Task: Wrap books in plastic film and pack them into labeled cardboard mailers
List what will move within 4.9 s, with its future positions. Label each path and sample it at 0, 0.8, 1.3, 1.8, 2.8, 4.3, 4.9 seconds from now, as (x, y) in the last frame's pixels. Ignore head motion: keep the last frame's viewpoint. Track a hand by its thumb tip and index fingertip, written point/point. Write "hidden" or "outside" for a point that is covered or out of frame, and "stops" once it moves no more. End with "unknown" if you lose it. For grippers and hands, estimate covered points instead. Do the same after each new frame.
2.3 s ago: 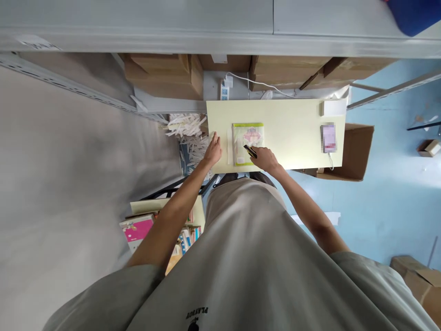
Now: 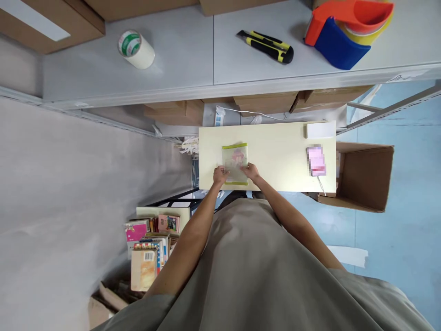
green book wrapped in plastic film: (235, 163) (241, 145) (229, 137) (216, 149) (216, 134) (209, 147) (214, 147)
left hand: (228, 172)/(225, 169) (214, 153)/(219, 155) (219, 156)/(224, 158) (184, 157)/(194, 146) (214, 164)/(209, 138) (192, 166)/(190, 157) (131, 304)/(125, 289)
right hand: (239, 168)/(241, 169) (242, 162)/(248, 156) (203, 153)/(214, 152) (219, 151)/(226, 150) (194, 148)/(203, 150) (213, 155)/(218, 150) (149, 250)/(152, 228)

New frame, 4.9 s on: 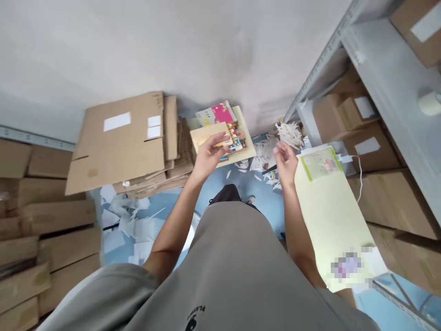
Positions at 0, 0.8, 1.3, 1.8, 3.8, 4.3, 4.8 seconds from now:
cardboard box with white labels and handwriting: (118, 140) (154, 142) (156, 105) (160, 45) (333, 229) (326, 219) (320, 210)
left hand: (228, 148)/(226, 135) (138, 179)/(147, 166) unknown
right hand: (274, 148)/(277, 142) (163, 146)/(173, 151) (166, 158)/(170, 156) (248, 151)/(257, 144) (420, 294)/(399, 263) unknown

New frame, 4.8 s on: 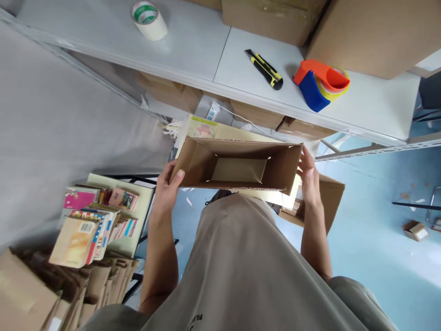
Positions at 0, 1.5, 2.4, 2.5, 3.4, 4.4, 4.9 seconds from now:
cardboard box with white labels and handwriting: (238, 166) (233, 151) (230, 150) (234, 152) (242, 157) (245, 154) (248, 157)
right hand: (309, 167)/(300, 145) (281, 110)/(282, 120) (278, 135)/(280, 133) (271, 147)/(279, 131) unknown

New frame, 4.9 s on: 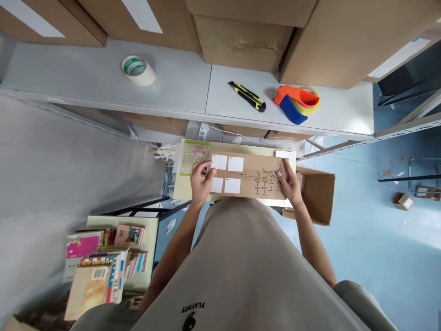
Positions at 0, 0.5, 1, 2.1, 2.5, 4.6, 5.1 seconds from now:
cardboard box with white labels and handwriting: (249, 176) (249, 177) (251, 183) (251, 183) (251, 183) (225, 177) (223, 175)
orange and blue tape dispenser: (296, 103) (296, 103) (296, 103) (300, 137) (276, 164) hidden (229, 181)
left hand: (214, 168)/(211, 164) (212, 167)/(211, 162) (224, 155)/(222, 149) (289, 166)/(284, 161) (248, 184)/(250, 168) (210, 170)/(210, 175) (209, 178)/(207, 160)
right hand: (277, 173)/(282, 158) (278, 173)/(282, 158) (295, 161)/(291, 151) (290, 162)/(277, 149) (266, 192)/(271, 173) unknown

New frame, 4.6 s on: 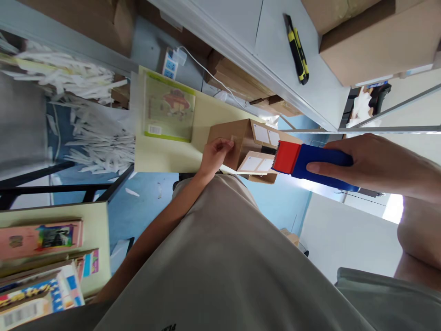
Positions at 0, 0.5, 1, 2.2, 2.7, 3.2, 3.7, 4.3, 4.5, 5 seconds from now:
cardboard box with white labels and handwriting: (245, 150) (248, 148) (256, 147) (261, 148) (251, 144) (246, 146) (240, 148) (246, 149) (279, 152) (279, 152)
orange and blue tape dispenser: hidden (311, 165) (308, 165) (287, 153) (327, 155) (318, 160) (296, 157) (287, 155) (317, 135) (319, 86)
left hand: (237, 141)/(231, 147) (244, 153)/(238, 128) (254, 155)/(254, 145) (256, 140)/(244, 147) (239, 138)/(235, 138) unknown

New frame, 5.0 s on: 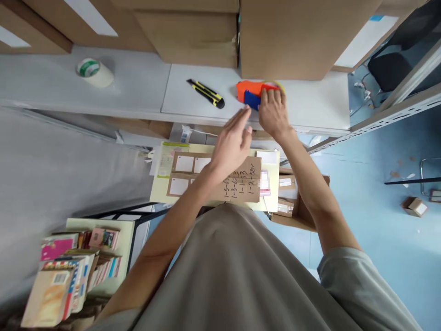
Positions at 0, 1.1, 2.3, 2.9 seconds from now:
cardboard box with white labels and handwriting: (217, 177) (191, 180) (206, 172) (211, 170)
left hand: (249, 127)/(251, 107) (151, 176)/(155, 182) (158, 165)/(175, 166) (153, 172)/(170, 169)
right hand: (252, 106)/(260, 89) (231, 186)/(237, 185) (248, 178)/(246, 177) (258, 179)/(256, 180)

